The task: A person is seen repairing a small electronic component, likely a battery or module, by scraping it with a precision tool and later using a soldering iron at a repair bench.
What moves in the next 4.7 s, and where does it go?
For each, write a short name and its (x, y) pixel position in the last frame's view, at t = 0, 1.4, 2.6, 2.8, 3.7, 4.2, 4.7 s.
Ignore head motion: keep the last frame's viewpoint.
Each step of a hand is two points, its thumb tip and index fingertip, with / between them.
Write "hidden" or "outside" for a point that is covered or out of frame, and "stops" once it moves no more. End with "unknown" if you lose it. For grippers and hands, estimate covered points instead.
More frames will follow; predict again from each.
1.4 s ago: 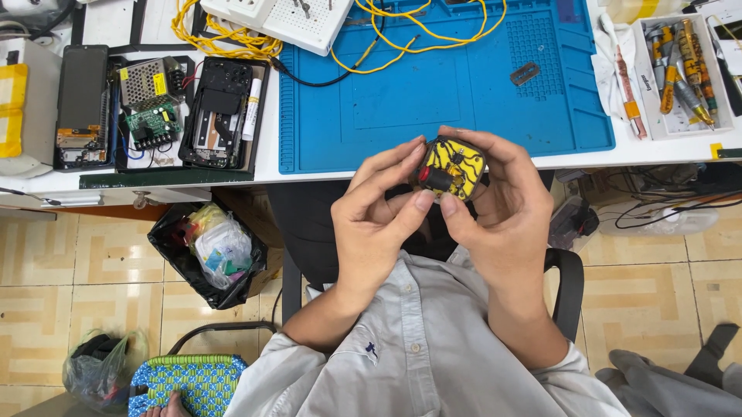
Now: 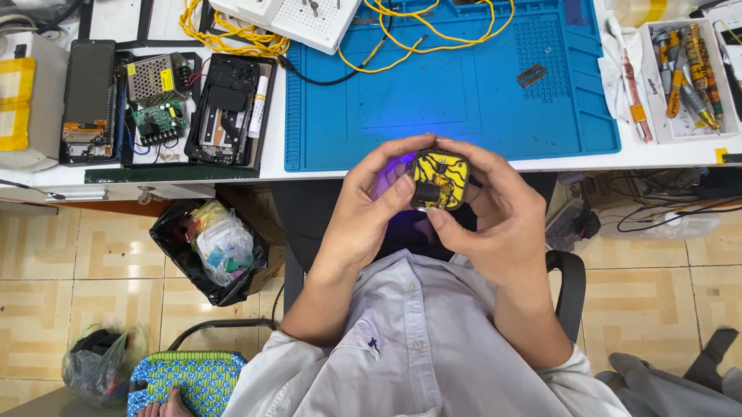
yellow and black patterned UV lamp: (439, 181) (457, 201) (458, 203) (458, 203) (458, 200) (451, 209) (445, 213)
left hand: (410, 180)/(427, 141) (442, 237)/(418, 160) (434, 231)/(420, 225) (432, 231)/(421, 225) (434, 230)/(419, 221) (437, 240)/(417, 227) (449, 260)/(440, 183)
right hand: (428, 210)/(447, 147) (463, 238)/(471, 154) (437, 249)/(488, 166) (436, 250)/(487, 166) (448, 250)/(483, 163) (474, 245)/(461, 169) (476, 219)/(460, 165)

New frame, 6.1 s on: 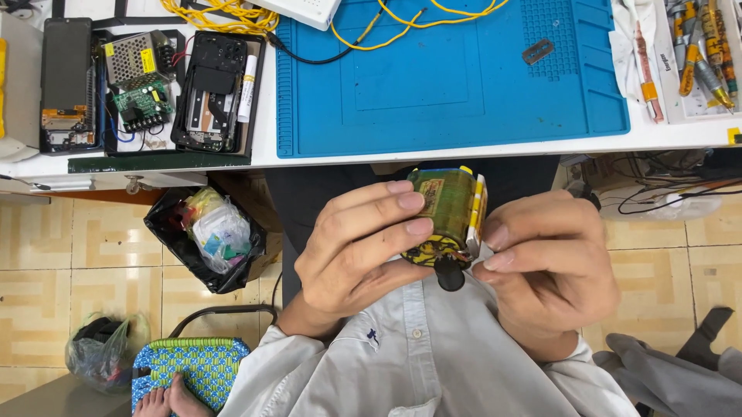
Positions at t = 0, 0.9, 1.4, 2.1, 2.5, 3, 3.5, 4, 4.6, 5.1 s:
yellow and black patterned UV lamp: (445, 220) (437, 216) (437, 216) (435, 217) (433, 217) (437, 179) (433, 182) (430, 179) (456, 145) (479, 148)
left hand: (434, 266)/(416, 222) (437, 262)/(416, 230) (442, 263)/(417, 228) (443, 263)/(416, 223) (435, 264)/(414, 208) (419, 217)/(410, 161) (419, 212)/(418, 174) (417, 204)/(413, 173) (493, 164)/(495, 127) (523, 157)/(539, 131)
right hand: (483, 264)/(498, 256) (478, 254)/(486, 247) (481, 251)/(486, 248) (481, 247)/(486, 247) (484, 240)/(486, 232) (444, 211)/(470, 166) (444, 215)/(458, 182) (438, 209)/(452, 179) (476, 183)/(523, 143) (508, 163)/(562, 149)

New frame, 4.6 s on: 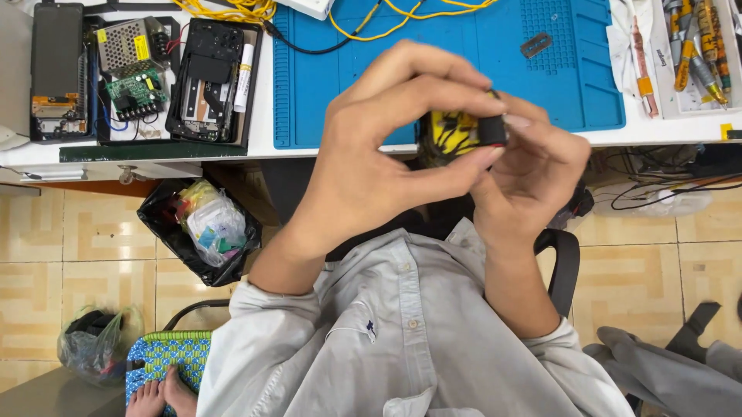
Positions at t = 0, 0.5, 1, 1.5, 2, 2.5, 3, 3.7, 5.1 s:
yellow and black patterned UV lamp: (457, 130) (480, 132) (482, 146) (485, 152) (485, 186) (470, 210) (470, 222) (467, 226) (456, 149)
left hand: (495, 148)/(497, 109) (525, 140)/(543, 112) (527, 157)/(550, 122) (534, 169)/(544, 129) (495, 233)/(505, 181) (480, 254)/(483, 211) (474, 270)/(475, 230) (446, 284)/(460, 245) (474, 177)/(475, 132)
right hand: (476, 169)/(524, 129) (509, 149)/(564, 134) (509, 162)/(556, 155) (514, 167)/(561, 159) (476, 232)/(584, 207) (477, 242)/(539, 240) (484, 244)/(527, 266) (495, 249)/(501, 260) (461, 191)/(518, 161)

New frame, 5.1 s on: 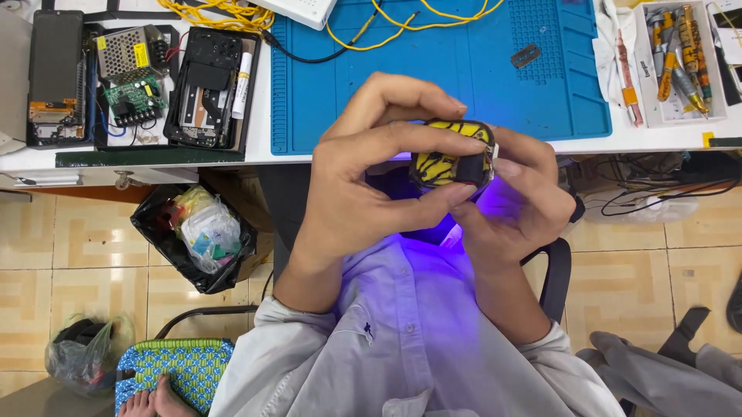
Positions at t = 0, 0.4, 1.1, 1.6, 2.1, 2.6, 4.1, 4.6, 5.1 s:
yellow and black patterned UV lamp: (452, 158) (454, 173) (453, 191) (449, 187) (448, 190) (448, 190) (446, 192) (455, 192) (481, 177)
left hand: (470, 184)/(471, 142) (467, 202)/(466, 159) (463, 230)/(462, 181) (459, 227)/(457, 179) (459, 229)/(458, 179) (458, 231)/(456, 181) (457, 231)/(455, 184) (461, 228)/(460, 186) (446, 211)/(454, 171)
right hand: (457, 198)/(512, 169) (449, 215)/(500, 187) (451, 236)/(499, 212) (436, 231)/(493, 207) (437, 232)/(491, 208) (438, 233)/(490, 209) (435, 232)/(488, 211) (451, 235)/(524, 223) (449, 208)/(539, 240)

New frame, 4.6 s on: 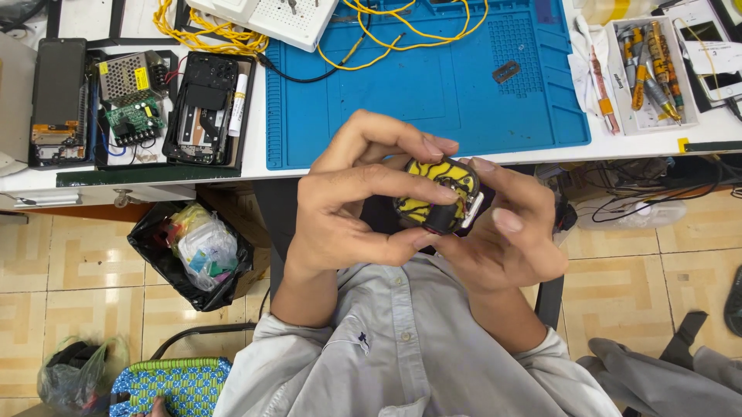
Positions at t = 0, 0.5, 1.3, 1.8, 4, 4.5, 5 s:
yellow and black patterned UV lamp: (438, 196) (462, 181) (463, 194) (461, 194) hidden hidden (408, 98)
left hand: (444, 229)/(441, 189) (430, 213)/(437, 176) (445, 234)/(441, 195) (446, 236)/(438, 198) unknown
right hand: (438, 238)/(503, 223) (435, 212)/(518, 238) (443, 229)/(508, 259) (445, 225)/(505, 258) unknown

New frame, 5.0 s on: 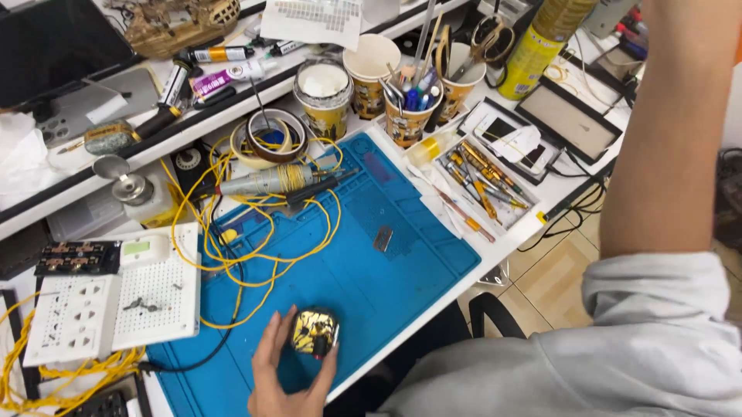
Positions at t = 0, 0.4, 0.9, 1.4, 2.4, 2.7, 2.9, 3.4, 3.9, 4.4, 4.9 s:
needle-tipped precision tool: hidden (667, 100) (488, 248) (421, 280) (371, 329) stops
left hand: (337, 348)/(273, 312) (336, 365)/(280, 317) (336, 362)/(283, 323) (342, 343)/(281, 326) (343, 335)/(296, 318) (339, 335)/(295, 317) stops
right hand: outside/(641, 3) (613, 135)/(605, 103) (496, 266)/(492, 250) (445, 267)/(436, 255) (404, 293)/(428, 305) (399, 296)/(428, 307) (399, 296)/(428, 305) (392, 318)/(433, 308) (395, 301)/(432, 310) stops

